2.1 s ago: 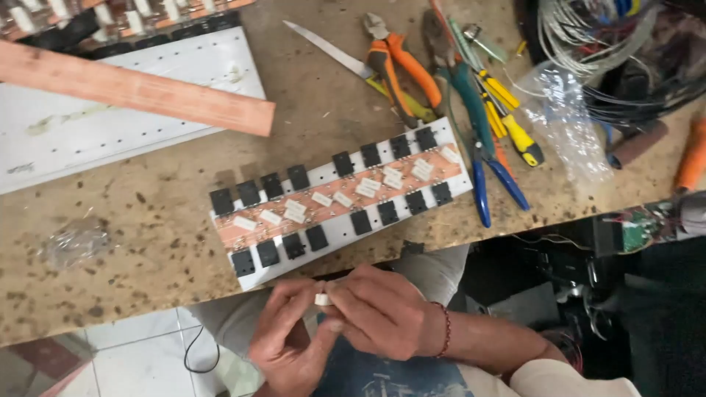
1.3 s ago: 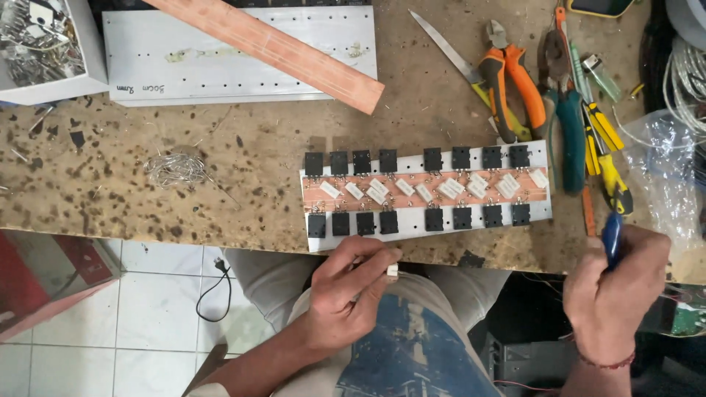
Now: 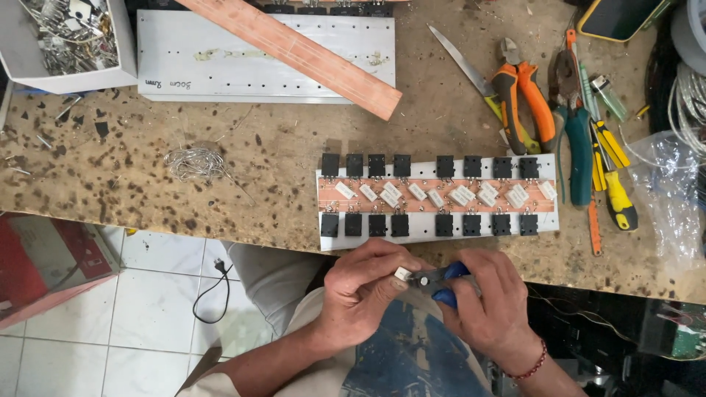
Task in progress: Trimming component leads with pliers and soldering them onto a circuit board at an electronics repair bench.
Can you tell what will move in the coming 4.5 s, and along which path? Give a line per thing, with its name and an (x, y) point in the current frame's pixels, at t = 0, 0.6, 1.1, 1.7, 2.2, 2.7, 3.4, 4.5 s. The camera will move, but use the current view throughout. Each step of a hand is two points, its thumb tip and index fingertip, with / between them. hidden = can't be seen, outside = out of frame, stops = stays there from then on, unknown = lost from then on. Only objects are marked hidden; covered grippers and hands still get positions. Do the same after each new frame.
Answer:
small white ceramic resistor: (403, 273) (402, 283) (402, 300) (403, 276) (385, 258) (388, 261) (376, 253) hidden
blue-handled cutting pliers: (440, 281) (438, 293) (441, 299) (615, 202) (610, 197) stops
left hand: (401, 278)/(415, 259) (399, 281)/(410, 265) (378, 279)/(413, 289) (409, 282)/(397, 270) (381, 268)/(381, 250) (382, 269)/(379, 251) (384, 266)/(364, 272) (295, 230)/(298, 214)
right hand: (431, 294)/(456, 281) (420, 310)/(453, 290) (438, 316)/(467, 295) (591, 195)/(618, 221) (578, 222)/(569, 225) (397, 276)/(402, 264) (387, 284)/(390, 260) (366, 210)/(368, 202)

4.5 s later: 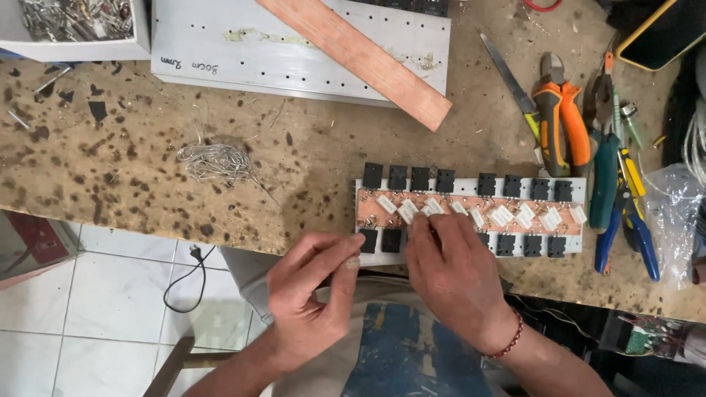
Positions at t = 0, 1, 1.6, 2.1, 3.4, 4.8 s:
left hand: (352, 255)/(358, 239) (354, 208)/(357, 187) (408, 204)/(427, 195) (403, 200)/(420, 193) (408, 207)/(415, 203) (414, 191)/(407, 148)
right hand: (414, 229)/(417, 221) (408, 222)/(398, 210) (434, 229)/(432, 219) (422, 228)/(418, 217) (430, 230)/(433, 215) (489, 266)/(487, 257)

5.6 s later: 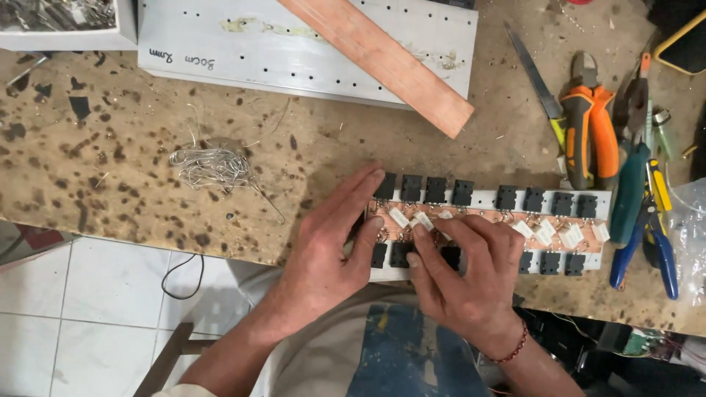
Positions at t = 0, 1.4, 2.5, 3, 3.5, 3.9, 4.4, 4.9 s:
small white ceramic resistor: (417, 224) (411, 222) (394, 215) (425, 250) (429, 253) (427, 248) (424, 222) (421, 224)
left hand: (377, 219)/(379, 171) (385, 202)/(375, 165) (383, 208)/(376, 168) (407, 245)/(401, 211) (416, 253)/(420, 213) (414, 246)/(427, 219) (365, 214)/(355, 175) (376, 220)/(368, 178)
right hand: (410, 257)/(414, 231) (412, 247)/(418, 224) (416, 242)/(404, 228) (432, 262)/(443, 235) (430, 270)/(441, 243) (427, 273)/(439, 248) (427, 229)/(435, 214) (417, 236)/(429, 228)

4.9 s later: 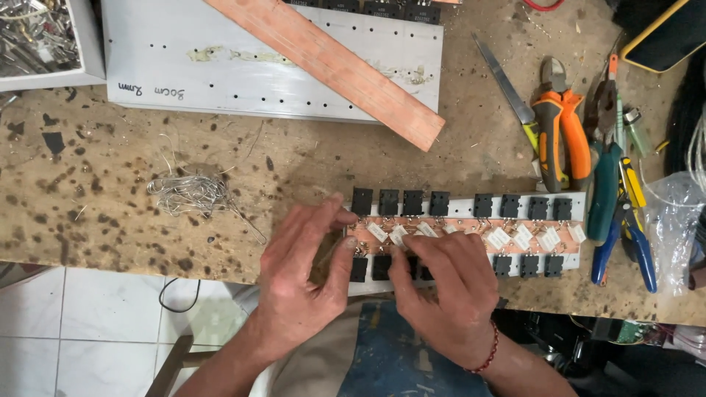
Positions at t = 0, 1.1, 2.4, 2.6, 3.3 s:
left hand: (351, 237)/(339, 199) (395, 237)/(417, 227) (414, 237)/(426, 231) (419, 241)/(425, 232) (407, 235)/(417, 226)
right hand: (394, 248)/(404, 241) (402, 251)/(413, 250) (438, 275)/(440, 268) (425, 268)/(418, 255) (415, 268)/(413, 245)

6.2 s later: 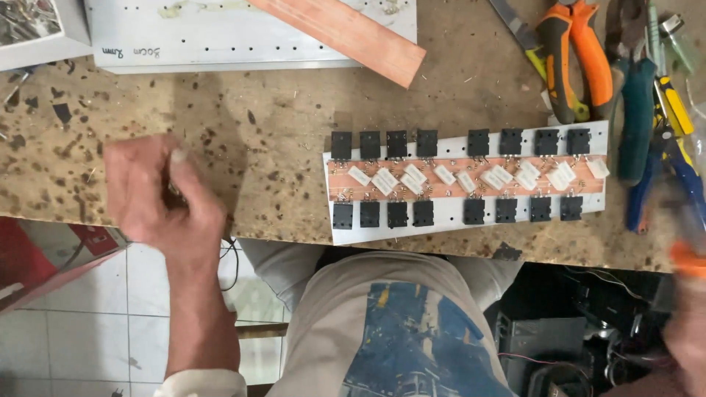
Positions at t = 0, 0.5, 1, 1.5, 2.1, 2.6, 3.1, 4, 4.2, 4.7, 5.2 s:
tangled bundle of solder wire: (172, 194) (274, 241) (277, 230) stops
orange-handled soldering iron: (688, 259) (526, 234) (511, 233) (507, 234) (505, 234) (506, 235) (500, 236) (502, 237) (501, 237) (499, 237) (514, 237)
left hand: (177, 148)/(187, 149) (341, 242)/(344, 237) (347, 228)/(358, 221) (357, 222)/(362, 221) (363, 227)/(365, 224) (358, 224)/(363, 222) (362, 226)/(367, 220) (361, 221)/(368, 216) (360, 220)/(368, 215) (364, 216)/(370, 212) (333, 232)/(346, 212)
right hand: (664, 275)/(684, 236) (534, 259)/(540, 216) (522, 254)/(527, 215) (512, 256)/(522, 229) (511, 254)/(521, 230) (513, 259)/(520, 230) (507, 259)/(516, 232) (508, 263)/(518, 233) (508, 263)/(517, 232) (507, 259)/(515, 231) (519, 256)/(532, 232)

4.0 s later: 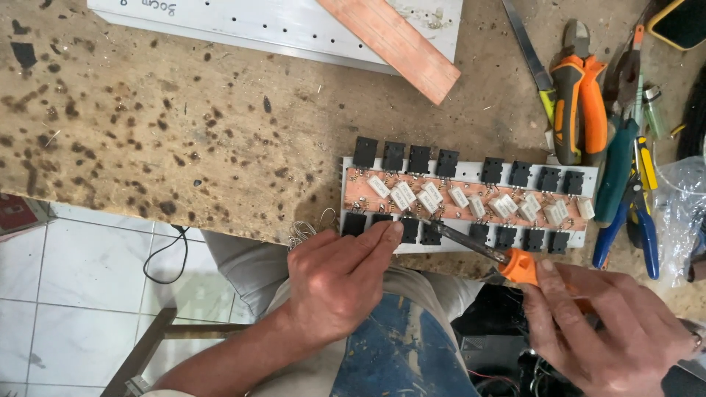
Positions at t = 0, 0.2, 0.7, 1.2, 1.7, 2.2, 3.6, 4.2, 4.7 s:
tangled bundle of solder wire: (303, 235) (302, 235) (305, 233) (308, 235) (312, 236) (395, 320) (310, 252) stops
orange-handled soldering iron: (520, 266) (518, 265) (519, 266) (533, 267) (529, 267) (498, 269) (525, 271) (524, 269) (538, 272)
left hand: (387, 234)/(399, 231) (387, 233)/(399, 229) (391, 229)/(402, 227) (364, 243)/(382, 224) (379, 243)/(389, 234) (438, 299)/(457, 285) (362, 263)/(371, 247) (363, 256)/(372, 245) (363, 262)/(371, 248)
right hand: (522, 291)/(537, 264) (521, 291)/(535, 263) (523, 287)/(537, 262) (535, 286)/(552, 265) (531, 290)/(547, 266) (474, 294)/(466, 276) (540, 300)/(546, 263) (539, 299)/(543, 260) (554, 299)/(560, 262)

